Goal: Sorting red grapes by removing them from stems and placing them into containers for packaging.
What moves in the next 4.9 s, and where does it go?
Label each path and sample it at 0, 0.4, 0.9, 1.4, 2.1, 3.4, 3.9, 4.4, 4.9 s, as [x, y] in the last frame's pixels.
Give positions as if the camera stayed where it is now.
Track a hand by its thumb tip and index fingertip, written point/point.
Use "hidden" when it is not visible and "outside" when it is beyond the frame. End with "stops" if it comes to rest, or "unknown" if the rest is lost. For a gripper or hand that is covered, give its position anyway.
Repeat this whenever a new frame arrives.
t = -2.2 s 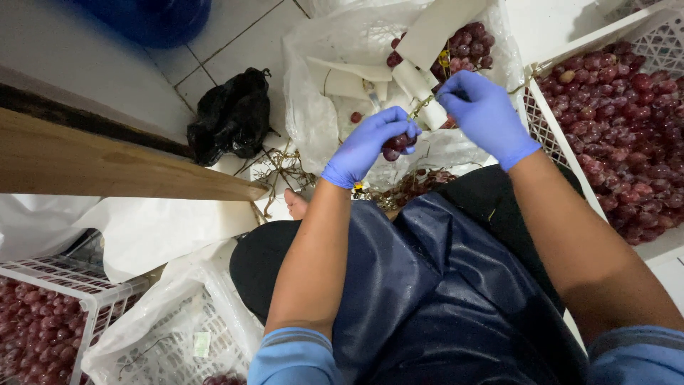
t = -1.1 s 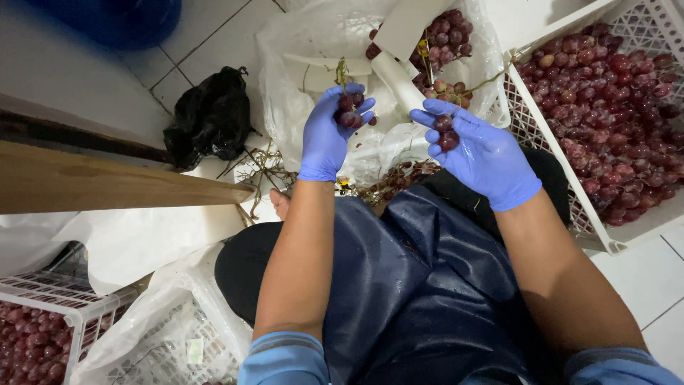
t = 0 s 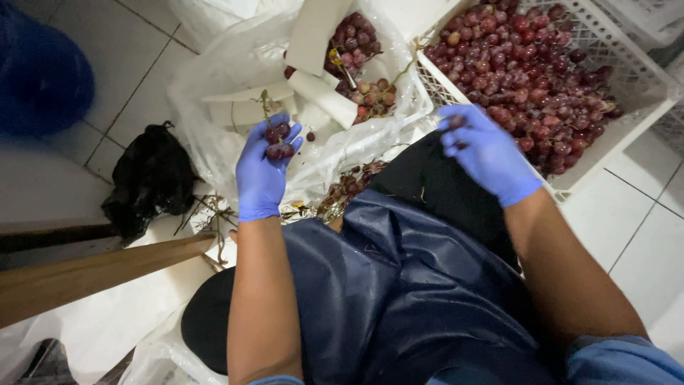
dark red grape sprig: [277, 137] [282, 142] [290, 142] [323, 147] [323, 143] [342, 141] [343, 151] [330, 172] [340, 176]
small dark grape cluster: [456, 128] [624, 77] hidden hidden hidden hidden hidden hidden hidden
left hand: [273, 132]/[276, 117] [276, 139]/[276, 129] [281, 141]/[283, 137] [314, 146]/[316, 141] [336, 157]/[336, 152] [345, 150]/[345, 147] [350, 165]/[339, 163] [326, 178]/[324, 183] [333, 188]/[330, 186]
right hand: [458, 134]/[446, 108] [615, 95]/[666, 49] [650, 97]/[639, 98] [447, 116]/[434, 101] [350, 134]/[345, 134] [349, 161]/[355, 151] [369, 148]/[367, 143] [340, 188]/[342, 156] [345, 183]/[347, 170]

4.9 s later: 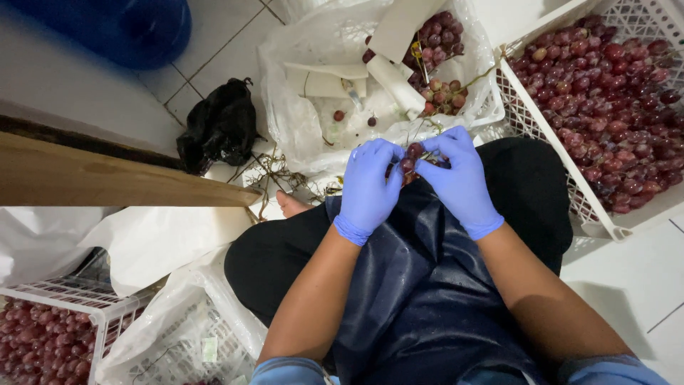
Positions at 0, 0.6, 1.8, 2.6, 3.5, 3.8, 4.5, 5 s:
dark red grape sprig: [411, 156] [401, 163] [401, 159] [395, 163] [370, 146] [382, 151] [398, 158] [346, 184]
left hand: [403, 165]/[401, 162] [392, 155]/[392, 153] [398, 159]/[395, 153] [394, 155]/[390, 152] [363, 139]/[356, 140] [378, 146]/[369, 143] [393, 192]/[393, 189] [285, 193]/[279, 195]
right hand: [412, 165]/[418, 152] [543, 110]/[550, 106] [404, 173]/[403, 153] [410, 163]/[398, 145] [407, 178]/[403, 165] [378, 174]/[391, 151] [481, 142]/[483, 137] [562, 115]/[565, 106]

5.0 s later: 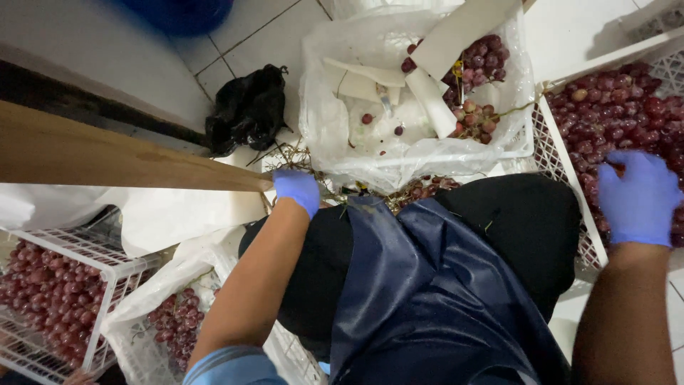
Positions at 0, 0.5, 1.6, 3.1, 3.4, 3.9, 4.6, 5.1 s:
left hand: [307, 187]/[301, 187] [376, 119]/[376, 117] [472, 199]/[469, 195] [344, 167]/[344, 165] [343, 165]/[343, 163] [346, 165]/[347, 163] [347, 176]/[349, 173] [343, 177]/[345, 175]
right hand: [609, 169]/[613, 160] [392, 134]/[398, 122] [464, 210]/[468, 198] [602, 114]/[624, 88] [604, 75]/[609, 67] [651, 117]/[676, 89] [596, 236]/[604, 207] outside

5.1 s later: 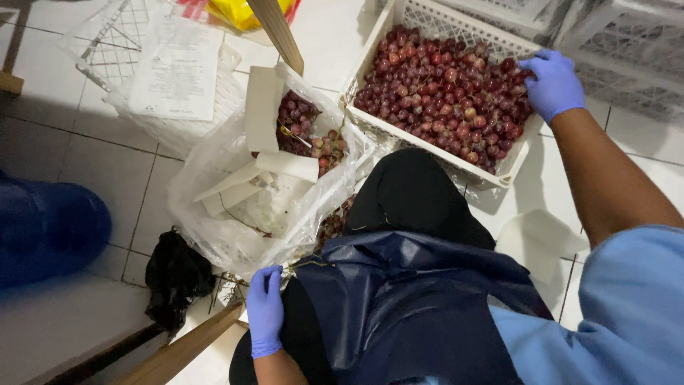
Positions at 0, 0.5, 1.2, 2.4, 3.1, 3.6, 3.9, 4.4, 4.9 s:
pale red grape bunch with long stem: [329, 149] [329, 149] [327, 142] [345, 252] [379, 264] [398, 282] [376, 272] [396, 256] [390, 269]
small pale red grape cluster: hidden hidden hidden hidden hidden hidden [408, 248] [416, 168] [396, 197]
curled white paper pad: [287, 166] [287, 166] [283, 175] [292, 186] stops
left hand: [277, 276]/[280, 271] [280, 270]/[283, 265] [321, 184]/[312, 186] [341, 246]/[337, 246] [370, 254]/[356, 252] [384, 277]/[380, 283] [364, 265]/[366, 262] [392, 241]/[390, 244] [389, 199]/[388, 199]
right hand: [529, 81]/[519, 67] [499, 104]/[494, 96] [335, 123]/[339, 126] [340, 243]/[339, 233] [368, 247]/[368, 248] [386, 269]/[392, 280] [400, 235]/[401, 244] [421, 150]/[415, 151] [413, 191]/[384, 178]

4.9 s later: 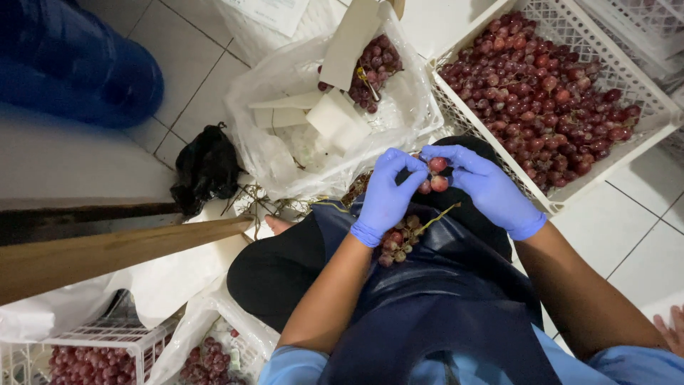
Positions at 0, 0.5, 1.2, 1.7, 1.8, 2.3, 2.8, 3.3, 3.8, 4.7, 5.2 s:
small pale red grape cluster: [434, 175] [419, 195] [418, 188] [409, 192] [408, 194] [405, 196] [390, 210] [407, 200] [427, 189] [413, 191] [410, 201]
left hand: [426, 174]/[425, 174] [414, 186]/[414, 190] [405, 182]/[400, 186] [402, 181]/[400, 181] [401, 181]/[399, 178] [392, 185]/[396, 180] [388, 193]/[392, 197] [382, 235]/[386, 236] [418, 167]/[425, 150] [416, 193]/[412, 179] [416, 200]/[412, 200]
right hand: [453, 175]/[430, 152] [418, 193]/[412, 173] [411, 187]/[407, 176] [408, 174]/[402, 166] [403, 176]/[399, 163] [399, 193]/[388, 173] [383, 195]/[385, 196] [373, 198]/[385, 203] [449, 131]/[404, 147] [422, 198]/[418, 189] [423, 195]/[427, 197]

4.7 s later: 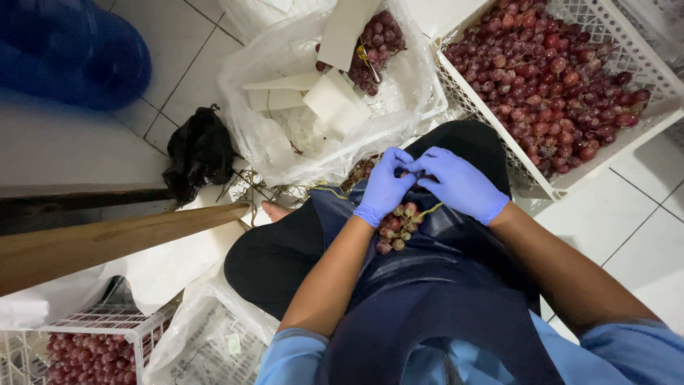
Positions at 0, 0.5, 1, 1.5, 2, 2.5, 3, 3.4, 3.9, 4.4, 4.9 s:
pale red grape bunch with long stem: [398, 227] [398, 227] [398, 227] [398, 227] [398, 216] [393, 246] [388, 238] [380, 210] [387, 202] [396, 212] [402, 213]
small pale red grape cluster: [411, 174] [408, 185] [444, 174] hidden hidden hidden hidden hidden hidden hidden hidden
small pale red grape cluster: hidden hidden hidden hidden hidden hidden [419, 215] [446, 164] [503, 116] [496, 112] [496, 112]
left hand: [414, 177]/[410, 162] [414, 183]/[410, 184] [452, 173]/[448, 177] [428, 136]/[424, 137] [389, 217]/[387, 216] [394, 233]/[386, 239] [381, 221]/[381, 227] [362, 191]/[370, 196] [374, 184]/[387, 191] [397, 190]/[395, 186] [406, 201]/[403, 202]
right hand: [420, 182]/[417, 173] [421, 179]/[426, 180] [485, 133]/[484, 138] [478, 152]/[477, 154] [403, 199]/[396, 198] [395, 237]/[391, 231] [419, 200]/[405, 198] [456, 142]/[446, 140] [500, 127]/[500, 104] [403, 199]/[408, 204] [418, 185]/[415, 191]

